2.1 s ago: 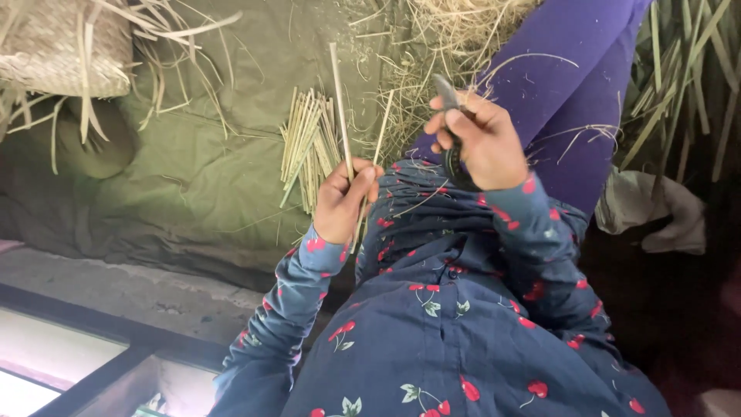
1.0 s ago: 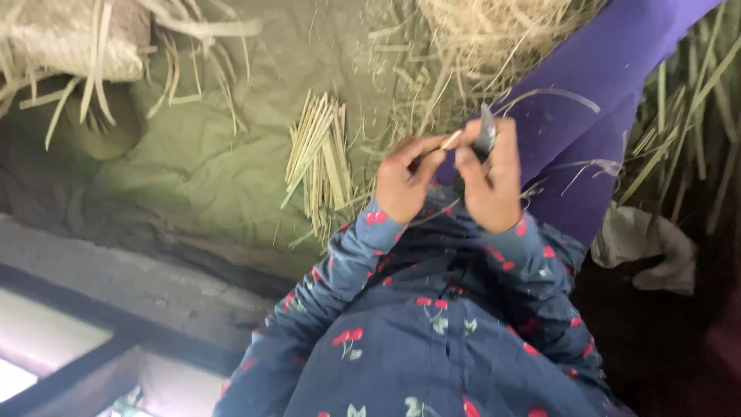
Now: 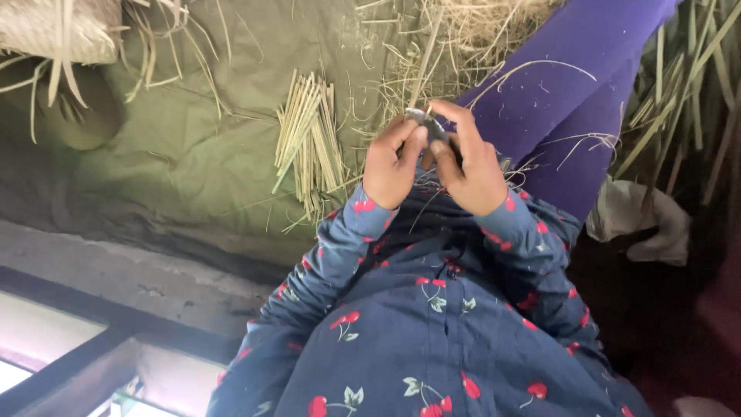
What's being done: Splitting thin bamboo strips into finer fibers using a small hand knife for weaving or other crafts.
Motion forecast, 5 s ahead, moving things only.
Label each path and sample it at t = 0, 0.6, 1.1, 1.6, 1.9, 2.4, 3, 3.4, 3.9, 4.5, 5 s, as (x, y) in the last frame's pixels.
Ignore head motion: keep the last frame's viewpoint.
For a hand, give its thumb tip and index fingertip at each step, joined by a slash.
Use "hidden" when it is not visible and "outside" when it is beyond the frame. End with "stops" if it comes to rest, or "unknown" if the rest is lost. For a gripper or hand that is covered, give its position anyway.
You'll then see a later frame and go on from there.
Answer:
small dark-handled knife: (435, 131) (430, 138) (429, 142) (426, 146) (426, 148) (438, 138) (467, 139) (490, 136) (476, 125) (489, 118) (479, 139)
long thin bamboo strip: (425, 65) (415, 60) (423, 72) (396, 73) (411, 71) (407, 82) (462, 126) (470, 134) (445, 133) (454, 131) (423, 88)
thin bamboo strip: (420, 125) (416, 129) (412, 138) (411, 137) (410, 139) (395, 147) (412, 185) (339, 170) hidden hidden hidden
left hand: (425, 129)/(431, 145) (424, 136)/(430, 138) (418, 142)/(419, 138) (416, 144)/(420, 134) (418, 145)/(418, 130) (409, 147)/(410, 134) (420, 189)/(443, 176) (354, 166)/(346, 170) (351, 200)/(343, 203) (374, 145)/(382, 140) (399, 147)/(406, 157)
right hand: (438, 141)/(432, 102) (434, 149)/(430, 105) (433, 152)/(423, 117) (431, 158)/(424, 112) (429, 157)/(423, 115) (436, 152)/(444, 100) (443, 137)/(446, 105) (464, 126)/(462, 116) (446, 123)/(448, 94) (461, 121)/(472, 79) (480, 115)/(463, 114)

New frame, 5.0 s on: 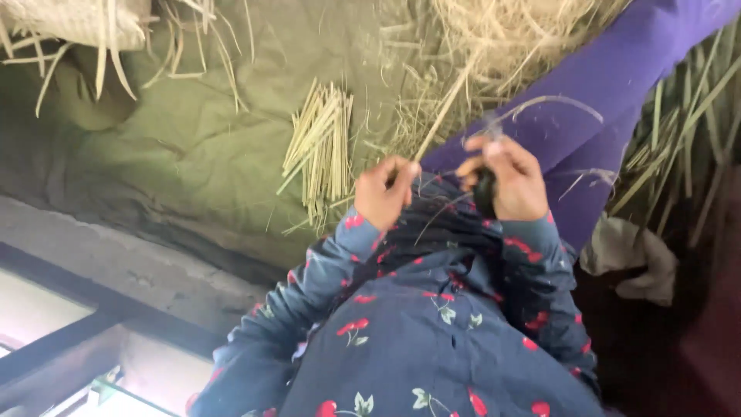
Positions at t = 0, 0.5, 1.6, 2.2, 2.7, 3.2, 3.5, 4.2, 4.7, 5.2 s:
small dark-handled knife: (489, 168) (442, 182) (484, 162) (427, 186) (528, 152) (426, 188) (501, 163) (425, 186) (547, 144) (419, 189)
long thin bamboo strip: (441, 116) (465, 133) (437, 161) (446, 149) (443, 159) (450, 145) (455, 174) (450, 141) (448, 154) (440, 144)
left hand: (413, 167)/(418, 177) (422, 180)/(420, 183) (386, 215)/(385, 225) (394, 198)/(402, 210) (381, 209)/(390, 219) (395, 198)/(401, 215) (394, 225)/(400, 235) (403, 192)/(399, 199) (395, 211)/(393, 216) (396, 203)/(393, 209)
right hand: (491, 146)/(476, 143) (441, 165)/(430, 155) (485, 134)/(473, 127) (431, 183)/(419, 169) (531, 124)/(524, 115) (431, 184)/(422, 173) (497, 147)/(490, 142) (421, 189)/(410, 177) (558, 115)/(555, 104) (421, 191)/(412, 178)

